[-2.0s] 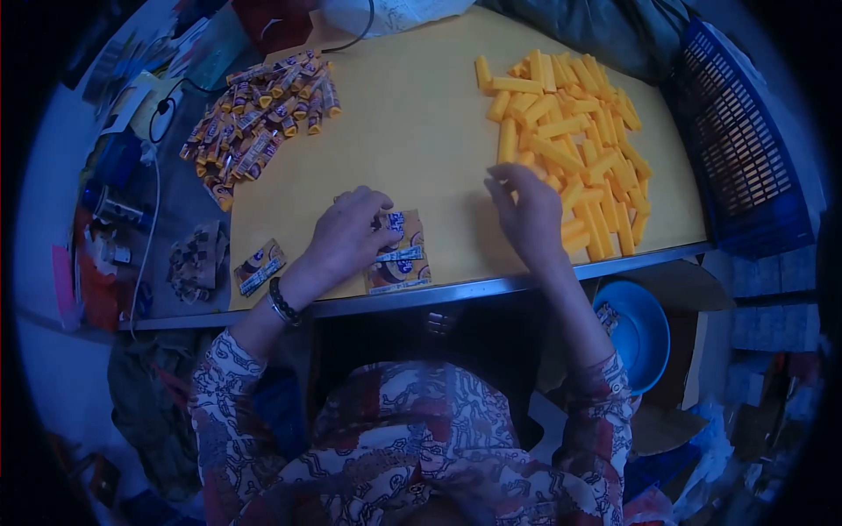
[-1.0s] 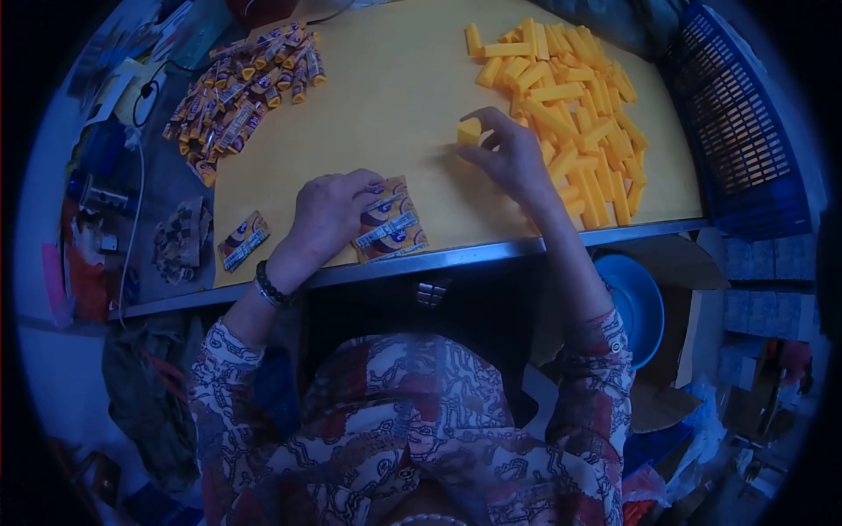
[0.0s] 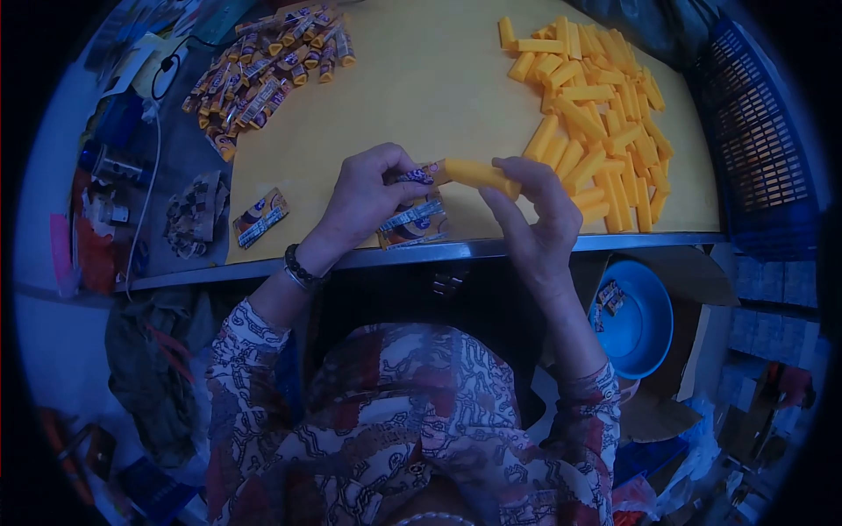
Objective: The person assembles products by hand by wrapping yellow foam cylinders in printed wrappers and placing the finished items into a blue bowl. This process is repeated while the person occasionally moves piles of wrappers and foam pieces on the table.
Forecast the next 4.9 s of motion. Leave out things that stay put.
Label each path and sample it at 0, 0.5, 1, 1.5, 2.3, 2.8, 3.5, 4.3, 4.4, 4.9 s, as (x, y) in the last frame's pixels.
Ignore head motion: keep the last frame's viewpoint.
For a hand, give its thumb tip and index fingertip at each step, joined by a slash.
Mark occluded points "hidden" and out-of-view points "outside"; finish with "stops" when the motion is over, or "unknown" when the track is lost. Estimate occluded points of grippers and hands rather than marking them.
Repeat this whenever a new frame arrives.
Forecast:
yellow triangular tube: (479, 175) (489, 177) (466, 180) (434, 167) hidden hidden hidden hidden hidden hidden
yellow triangular tube: (541, 138) (541, 138) (541, 138) (541, 138) (541, 138) (503, 135) (485, 169) (495, 173) (487, 181) (471, 203)
printed wrapper sleeve: (414, 175) (435, 190) (444, 188) (420, 176) hidden hidden hidden hidden hidden hidden
printed wrapper sleeve: hidden hidden hidden hidden (413, 184) (417, 178) (411, 182) (415, 184) (416, 185) (437, 203)
left hand: (424, 187)/(417, 181) (449, 201)/(454, 179) (455, 190)/(465, 178) (427, 167)/(437, 156) (417, 199)/(410, 176) (420, 190)/(419, 185) (415, 192)/(412, 198) (420, 194)/(410, 190) (424, 198)/(413, 194) (446, 213)/(450, 197)
right hand: (491, 191)/(507, 169) (505, 178)/(517, 164) (470, 194)/(478, 175) (461, 185)/(468, 156) (523, 159)/(530, 144) (515, 146)/(520, 123) (487, 179)/(501, 150) (513, 189)/(521, 171) (510, 197)/(522, 174) (488, 214)/(493, 186)

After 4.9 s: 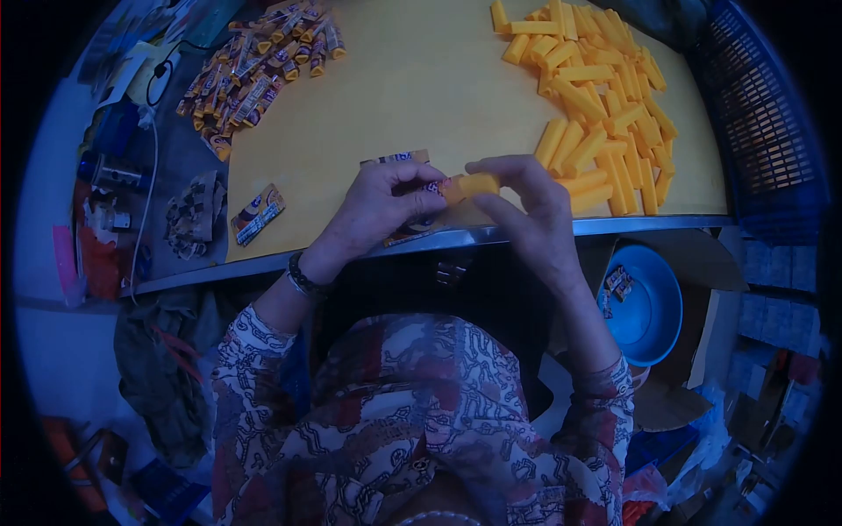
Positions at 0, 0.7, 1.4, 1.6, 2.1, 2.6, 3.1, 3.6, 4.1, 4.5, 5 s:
yellow triangular tube: (464, 188) (463, 182) (451, 175) (439, 172) (301, 85) (199, 67) hidden hidden hidden hidden hidden
yellow triangular tube: (549, 142) (549, 142) (549, 142) (549, 142) (549, 142) (549, 142) (549, 142) (545, 131) (500, 122) (482, 137) (482, 149)
printed wrapper sleeve: (432, 191) (442, 187) (431, 182) (426, 180) (291, 94) (197, 75) hidden hidden hidden hidden hidden
stack of printed wrappers: (412, 221) (412, 221) (412, 221) (412, 221) (412, 221) (388, 198) (396, 203) (412, 217) stops
left hand: (442, 200)/(445, 184) (450, 189)/(461, 177) (440, 182)/(452, 171) (433, 179)/(444, 170) (309, 87)/(307, 85) (203, 69)/(198, 72) (262, 86)/(260, 85) (410, 186)/(402, 164) (413, 199)/(403, 185) (413, 186)/(415, 182) (415, 186)/(416, 179)
right hand: (484, 199)/(488, 170) (470, 198)/(480, 177) (477, 193)/(494, 161) (462, 187)/(468, 164) (446, 180)/(443, 156) (428, 207)/(422, 195) (447, 198)/(440, 187) (541, 142)/(552, 109) (507, 132)/(513, 95) (478, 150)/(482, 127) (481, 156)/(480, 120)

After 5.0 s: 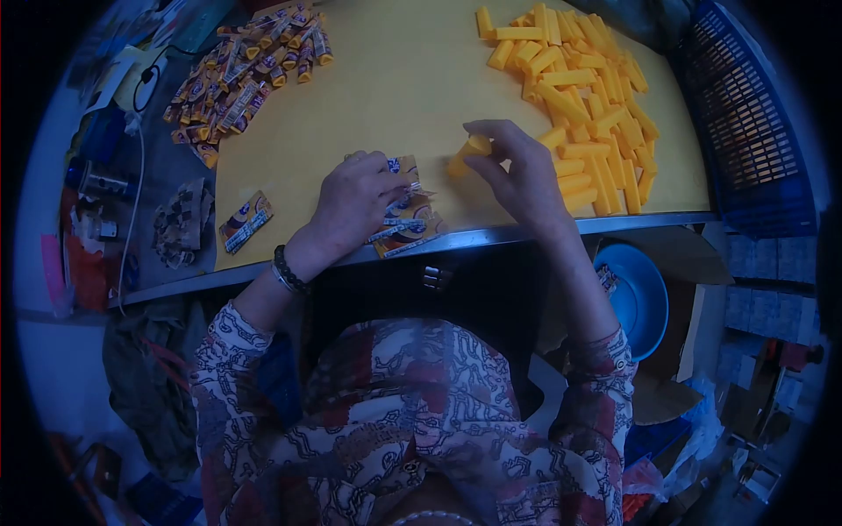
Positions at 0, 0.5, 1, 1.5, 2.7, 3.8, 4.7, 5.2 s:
yellow triangular tube: (470, 154) (488, 155) (475, 171) (460, 178) (338, 117) hidden hidden hidden
yellow triangular tube: (551, 138) (551, 138) (551, 138) (551, 138) (551, 138) (515, 144) (465, 154) (467, 160)
printed wrapper sleeve: (400, 188) (406, 167) (403, 169) (419, 182) (321, 121) hidden hidden hidden
left hand: (404, 191)/(404, 184) (407, 179)/(405, 182) (409, 185)/(401, 176) (436, 197)/(441, 176) (332, 123)/(330, 104) (404, 179)/(400, 173) (391, 192)/(379, 200) (400, 190)/(387, 188)
right hand: (468, 161)/(467, 126) (500, 168)/(516, 145) (492, 188)/(507, 166) (466, 185)/(483, 161) (475, 199)/(475, 186) (523, 148)/(517, 127) (458, 171)/(460, 143) (460, 178)/(479, 155)

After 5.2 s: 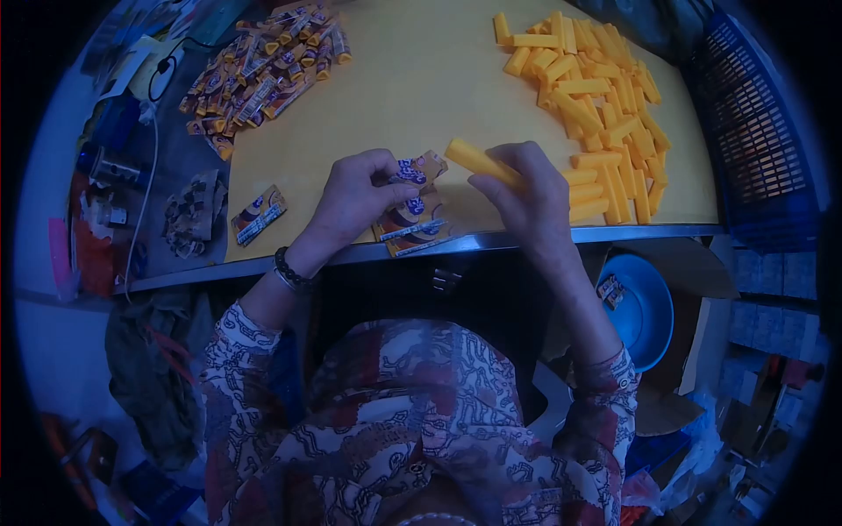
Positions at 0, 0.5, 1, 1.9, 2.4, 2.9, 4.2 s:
yellow triangular tube: (484, 163) (486, 182) (487, 196) (496, 182) (485, 189) (479, 191) (287, 88)
printed wrapper sleeve: (413, 170) (421, 177) (438, 199) (450, 193) (454, 199) (452, 197) (276, 95)
left hand: (415, 190)/(403, 188) (426, 194)/(407, 188) (456, 214)/(463, 187) (449, 205)/(457, 177) (457, 205)/(465, 184) (457, 203)/(465, 188) (285, 94)/(279, 87)
right hand: (476, 180)/(495, 159) (485, 199)/(499, 175) (477, 210)/(484, 182) (489, 182)/(510, 162) (484, 204)/(500, 179) (482, 201)/(495, 189) (457, 207)/(454, 189)

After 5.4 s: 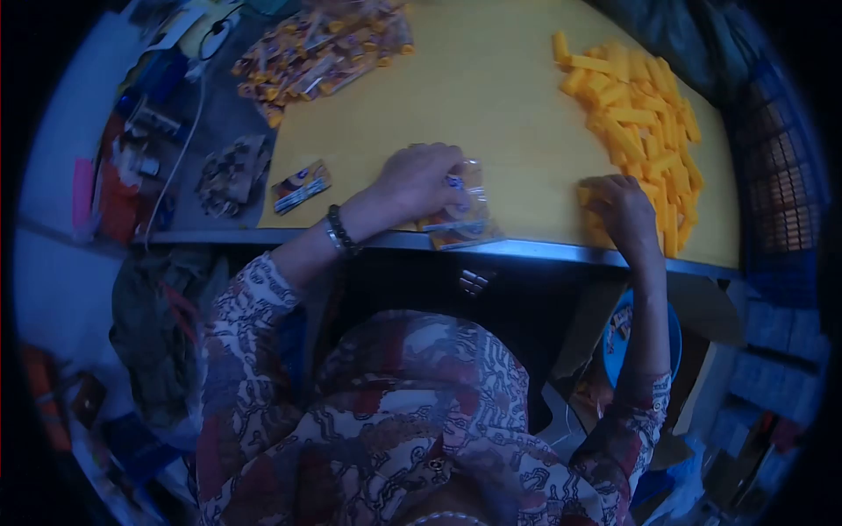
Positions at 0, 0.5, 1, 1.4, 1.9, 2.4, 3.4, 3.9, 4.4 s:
yellow triangular tube: (589, 195) (595, 169) (562, 183) (563, 189) (556, 183) (548, 176) (525, 185) (535, 184) (533, 187)
printed wrapper sleeve: hidden hidden hidden hidden (457, 172) (447, 153) (452, 162) (452, 162) (463, 164)
left hand: (459, 194)/(455, 171) (235, 177)/(225, 161) (226, 161)/(218, 164) (391, 148)/(392, 126) (453, 172)/(445, 158) (451, 161)/(440, 165) (442, 152)/(438, 152) (456, 170)/(452, 171) (462, 178)/(452, 170)
right hand: (595, 207)/(591, 185) (590, 176)/(595, 146) (557, 185)/(564, 163) (557, 192)/(563, 172) unknown

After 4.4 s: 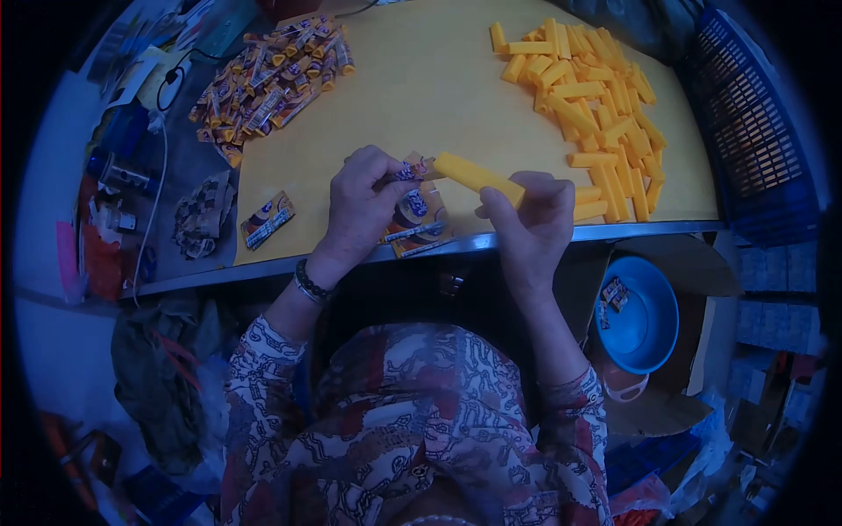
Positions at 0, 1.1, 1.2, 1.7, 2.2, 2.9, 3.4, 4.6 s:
yellow triangular tube: (479, 179) (441, 214) (445, 214) (496, 178) (489, 197) (494, 207) (495, 202) (507, 197)
printed wrapper sleeve: (410, 171) (430, 187) (432, 194) (433, 186) (433, 197) (433, 208) (431, 200) (443, 194)
left hand: (412, 184)/(401, 179) (435, 187)/(436, 178) (434, 201)/(434, 194) (427, 201)/(417, 200) (437, 208)/(436, 194) (457, 217)/(456, 199) (454, 204)/(460, 184) (443, 207)/(432, 200)
right hand: (489, 195)/(521, 184) (458, 195)/(460, 185) (465, 194)/(466, 189) (521, 190)/(533, 188) (512, 190)/(523, 191) (506, 204)/(520, 205) (506, 208)/(523, 202) (521, 205)/(537, 204)

